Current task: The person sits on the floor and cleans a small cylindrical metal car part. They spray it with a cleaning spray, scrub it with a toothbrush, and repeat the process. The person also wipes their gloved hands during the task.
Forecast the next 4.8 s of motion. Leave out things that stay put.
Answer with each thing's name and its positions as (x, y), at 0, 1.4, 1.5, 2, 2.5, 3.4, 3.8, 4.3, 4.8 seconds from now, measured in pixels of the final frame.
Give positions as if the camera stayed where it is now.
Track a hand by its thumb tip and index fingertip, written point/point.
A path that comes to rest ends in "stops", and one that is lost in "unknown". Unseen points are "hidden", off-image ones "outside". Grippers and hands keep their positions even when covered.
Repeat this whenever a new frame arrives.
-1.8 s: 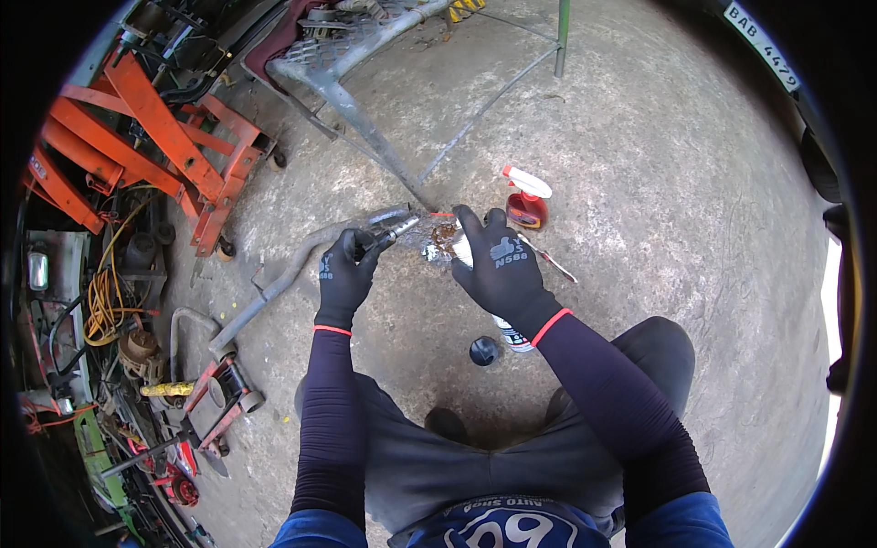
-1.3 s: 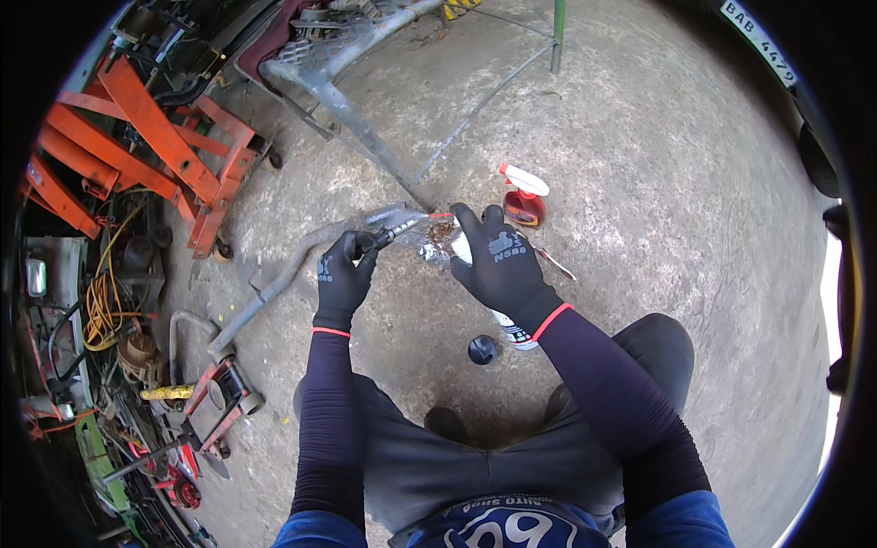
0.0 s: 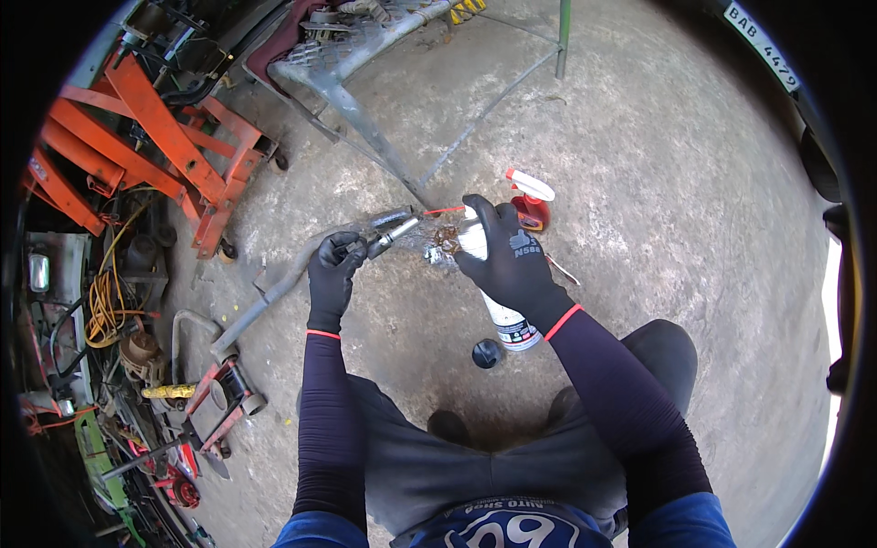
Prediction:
small cylindrical metal car part: (391, 237) (385, 243) (382, 244) (362, 238) (360, 240) (375, 239) (390, 235) (398, 238) (405, 226)
white aerosol can with red straw: (499, 285) (517, 281) (515, 281) (514, 285) (522, 280) (523, 281) (510, 278) (514, 276) (513, 267)
left hand: (360, 248)/(356, 238) (349, 242)/(355, 234) (346, 241)/(352, 233) (325, 244)/(335, 230) (326, 244)/(335, 229) (337, 239)/(345, 227) (361, 230)/(364, 221) (373, 231)/(377, 225) (379, 237)/(383, 227)
right hand: (462, 257)/(472, 203) (484, 247)/(494, 200) (483, 245)/(491, 198) (482, 246)/(478, 189) (491, 250)/(481, 185) (482, 261)/(479, 193) (482, 253)/(489, 203) (485, 252)/(487, 202) (484, 243)/(485, 193)

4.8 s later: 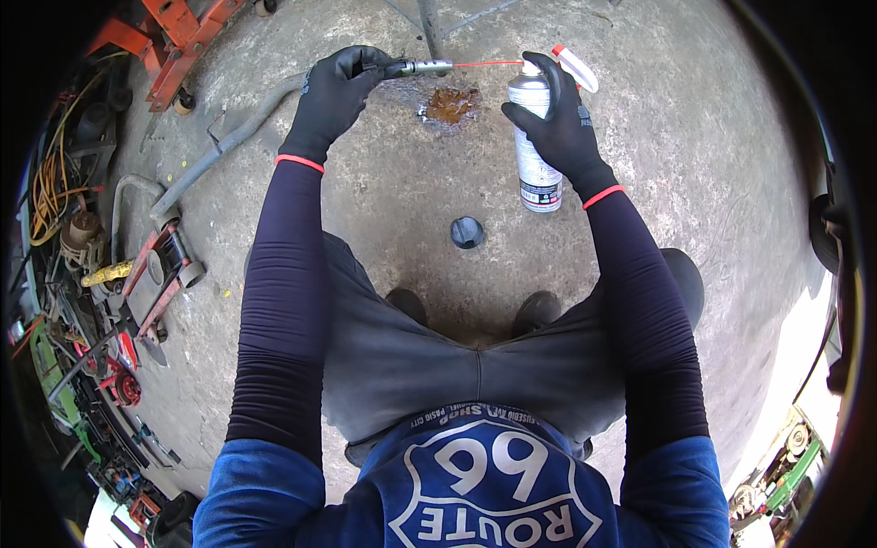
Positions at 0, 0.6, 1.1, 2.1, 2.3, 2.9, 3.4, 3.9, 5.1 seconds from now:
small cylindrical metal car part: (417, 67) (412, 68) (413, 65) (412, 65) (414, 66) (383, 83) (377, 70) (372, 64) (380, 64)
white aerosol can with red straw: (534, 142) (534, 145) (532, 144) (539, 146) (540, 147) (555, 145) (553, 147) (548, 145) (533, 143)
left hand: (381, 71)/(388, 63) (375, 77)/(380, 67) (371, 79)/(377, 66) (369, 79)/(378, 66) (370, 79)/(379, 66) (344, 70)/(354, 64) (327, 68)/(345, 65) (324, 62)/(344, 82) (329, 61)/(353, 86)
right hand: (508, 108)/(527, 57) (506, 111)/(526, 61) (508, 110)/(528, 60) (512, 108)/(531, 58) (512, 108)/(533, 57) (533, 103)/(547, 55) (528, 107)/(546, 55) (523, 107)/(540, 55) (504, 111)/(523, 49)

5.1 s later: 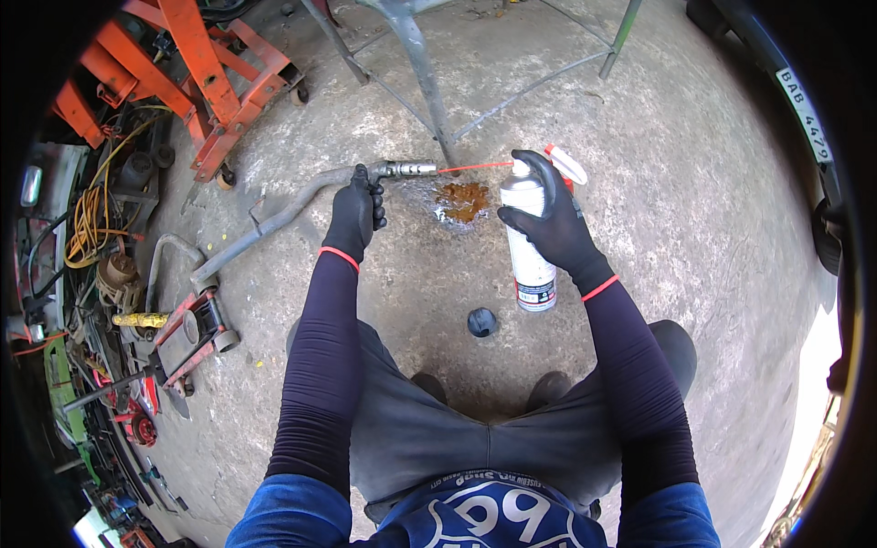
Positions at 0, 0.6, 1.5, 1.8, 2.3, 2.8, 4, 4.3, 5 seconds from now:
small cylindrical metal car part: (401, 170) (403, 169) (406, 166) (404, 165) (406, 160) (404, 156) (418, 258) (411, 229) (404, 216)
left hand: (358, 165)/(379, 190) (360, 164)/(381, 189) (364, 166)/(380, 191) (366, 167)/(380, 191) (366, 165)/(381, 179) (359, 169)/(369, 164) (405, 256)/(403, 252) (393, 212)/(393, 218) (488, 228)/(463, 176)
right hand: (504, 216)/(517, 156) (506, 214)/(521, 155) (501, 218)/(512, 157) (507, 210)/(521, 155) (513, 205)/(531, 150) (511, 205)/(530, 153) (514, 260)/(525, 205) (512, 272)/(526, 221) (522, 182)/(515, 182)

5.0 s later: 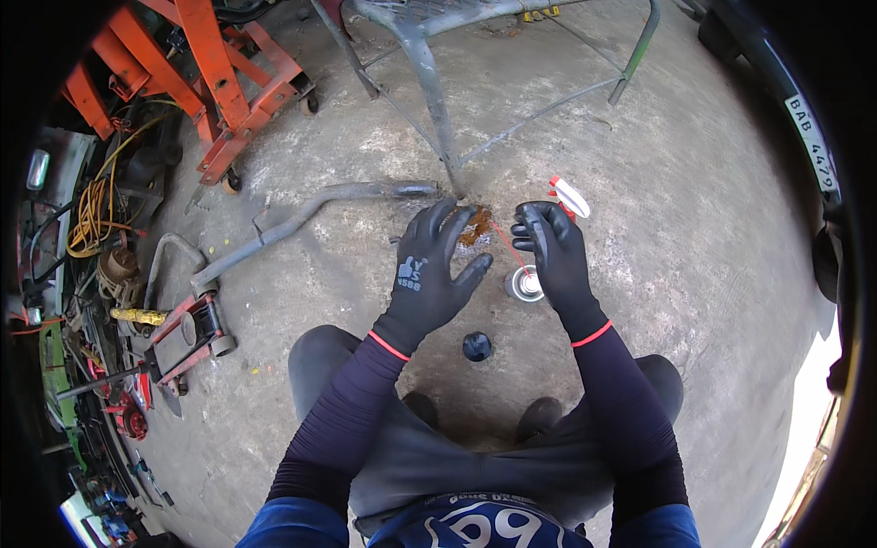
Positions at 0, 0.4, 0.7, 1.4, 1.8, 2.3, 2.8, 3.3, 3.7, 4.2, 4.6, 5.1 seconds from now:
left hand: (489, 259)/(467, 206) (500, 281)/(502, 230) (500, 281)/(502, 233) (509, 285)/(517, 230) (508, 286)/(520, 235) (506, 286)/(520, 233) (503, 283)/(516, 231) (493, 267)/(475, 194) (493, 274)/(476, 204) (506, 286)/(508, 229) (505, 288)/(507, 229) (524, 296)/(514, 238)
right hand: (525, 214)/(518, 213) (518, 216)/(503, 228) (513, 219)/(504, 231) (537, 199)/(531, 212) (539, 202)/(532, 213) (537, 202)/(531, 215) (532, 202)/(525, 217) (531, 202)/(522, 221) (467, 256)/(468, 259) (517, 209)/(511, 231) (521, 200)/(513, 220) (529, 209)/(512, 214)

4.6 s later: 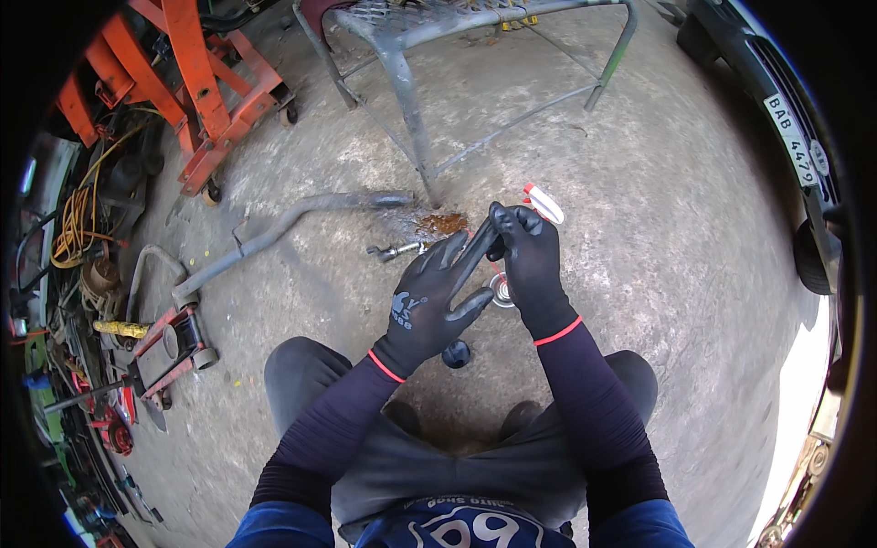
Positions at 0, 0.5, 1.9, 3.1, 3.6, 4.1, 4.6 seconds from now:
black work glove with red cuff: hidden hidden (438, 334) (589, 201) (588, 203) (570, 204) (382, 347)
left hand: (481, 294)/(482, 237) (500, 302)/(489, 245) (465, 285)/(464, 247) (390, 387)/(414, 338) (230, 366)/(269, 394) (238, 366)/(296, 391) (328, 373)/(321, 365)
right hand: (496, 208)/(487, 228) (503, 217)/(486, 222) (441, 233)/(456, 259) (661, 168)/(643, 173) (647, 175)/(653, 154) (630, 168)/(633, 143) (483, 198)/(473, 235)

